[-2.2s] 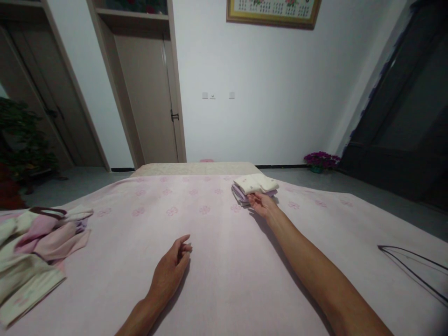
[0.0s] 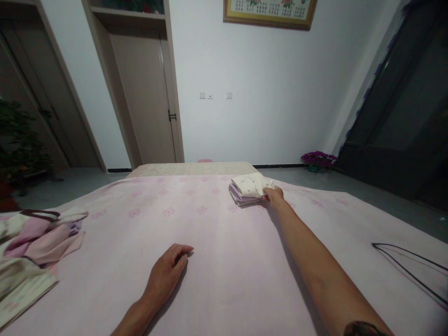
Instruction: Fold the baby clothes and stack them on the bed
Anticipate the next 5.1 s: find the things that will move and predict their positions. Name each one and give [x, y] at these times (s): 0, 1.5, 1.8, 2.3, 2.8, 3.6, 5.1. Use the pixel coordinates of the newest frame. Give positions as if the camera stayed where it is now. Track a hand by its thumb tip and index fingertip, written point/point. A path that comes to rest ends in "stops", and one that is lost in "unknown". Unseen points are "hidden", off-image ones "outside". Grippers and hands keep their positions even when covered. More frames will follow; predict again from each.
cream patterned baby shirt with purple collar: [252, 184] [199, 265] [193, 265] [194, 268] [201, 272] [202, 300] [201, 309]
left hand: [186, 256]/[192, 251] [184, 240]/[185, 229] [159, 249]/[159, 244] [172, 309]/[177, 300] outside/[197, 324] [146, 301]/[158, 289] outside
right hand: [261, 188]/[264, 185] [219, 281]/[219, 255] [231, 262]/[235, 242] [229, 256]/[224, 248] [232, 266]/[231, 259] [226, 266]/[216, 256] [247, 285]/[233, 280]

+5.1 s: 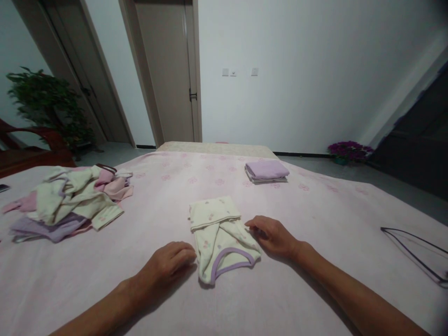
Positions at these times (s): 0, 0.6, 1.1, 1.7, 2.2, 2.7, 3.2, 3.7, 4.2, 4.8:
cream patterned baby shirt with purple collar: [221, 239] [222, 238] [219, 215] [215, 214] [215, 214] [216, 210] [220, 214] stops
left hand: [191, 263]/[196, 258] [197, 256]/[205, 250] [193, 224]/[194, 227] [193, 208]/[191, 218] [192, 210]/[191, 200] [194, 203]/[197, 198] [188, 229]/[197, 226] [194, 206]/[192, 201] [195, 216]/[193, 209] [202, 207]/[197, 205]
right hand: [256, 233]/[246, 227] [248, 240]/[237, 232] [241, 213]/[237, 215] [232, 199]/[233, 205] [231, 202]/[230, 193] [237, 201]/[233, 193] [252, 223]/[245, 223] [236, 219]/[232, 217] [242, 214]/[239, 206] [240, 215]/[240, 204]

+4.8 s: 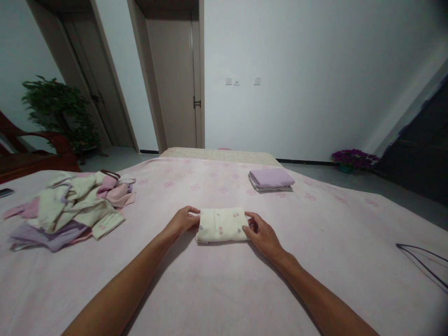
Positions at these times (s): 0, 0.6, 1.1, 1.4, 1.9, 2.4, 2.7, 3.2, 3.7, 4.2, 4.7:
cream patterned baby shirt with purple collar: [222, 225] [221, 225] [223, 225] [221, 216] [231, 201] [236, 210] [271, 167] [275, 172] stops
left hand: [205, 217]/[200, 215] [204, 221]/[199, 215] [207, 219]/[204, 218] [207, 208]/[206, 205] [211, 197]/[213, 191] [217, 211]/[211, 207] [213, 216]/[206, 205] [213, 216]/[207, 205] [213, 216]/[207, 206] [214, 217]/[211, 208] [215, 219]/[216, 212]
right hand: [245, 227]/[245, 215] [244, 225]/[244, 212] [246, 226]/[246, 213] [248, 221]/[253, 210] [243, 221]/[245, 210] [244, 208]/[246, 201] [275, 170]/[278, 165] [278, 175]/[282, 169] [277, 176]/[280, 170] [285, 179]/[289, 173] [263, 175]/[266, 173]

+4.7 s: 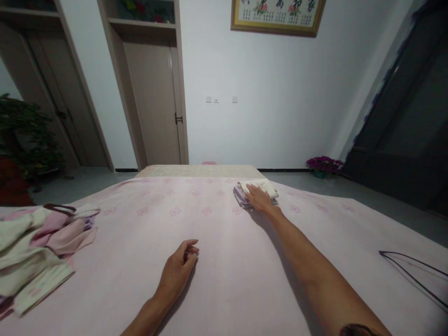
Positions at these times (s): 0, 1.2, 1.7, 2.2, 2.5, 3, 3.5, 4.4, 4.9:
cream patterned baby shirt with purple collar: [17, 231] outside outside outside [3, 224] [162, 269] [167, 268] [179, 271] [179, 267]
left hand: [196, 253]/[198, 243] [32, 244]/[6, 235] unknown
right hand: [247, 191]/[249, 189] [225, 274]/[221, 256] [225, 275]/[222, 256] [225, 275]/[221, 256] [226, 275]/[221, 256] [233, 267]/[226, 257] [224, 283]/[227, 280] [230, 295]/[213, 271] [219, 295]/[214, 294]

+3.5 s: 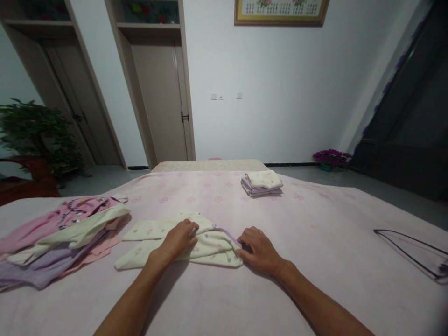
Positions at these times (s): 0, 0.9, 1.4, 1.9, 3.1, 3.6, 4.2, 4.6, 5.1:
cream patterned baby shirt with purple collar: [189, 243] [202, 242] [202, 239] [236, 236] [217, 219] [219, 255] [224, 255] stops
left hand: [193, 238]/[198, 232] [236, 268]/[246, 270] [234, 257]/[240, 256] [237, 274]/[237, 262] unknown
right hand: [238, 249]/[241, 248] [244, 255]/[230, 237] [236, 254]/[232, 254] [275, 220]/[273, 211] [281, 177]/[275, 178] [255, 205]/[250, 201] [272, 216]/[274, 214] [284, 208]/[283, 208] [264, 206]/[261, 202]

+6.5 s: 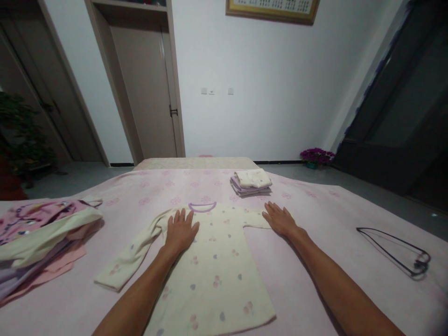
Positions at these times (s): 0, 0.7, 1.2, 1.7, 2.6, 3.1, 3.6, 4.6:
left hand: [196, 224]/[192, 213] [168, 232]/[176, 228] [109, 235]/[103, 243] [109, 229]/[113, 226] [142, 232]/[140, 237] [143, 238]/[148, 227] [161, 230]/[164, 222] [141, 244]/[148, 240]
right hand: [265, 214]/[266, 205] [228, 225]/[230, 213] stops

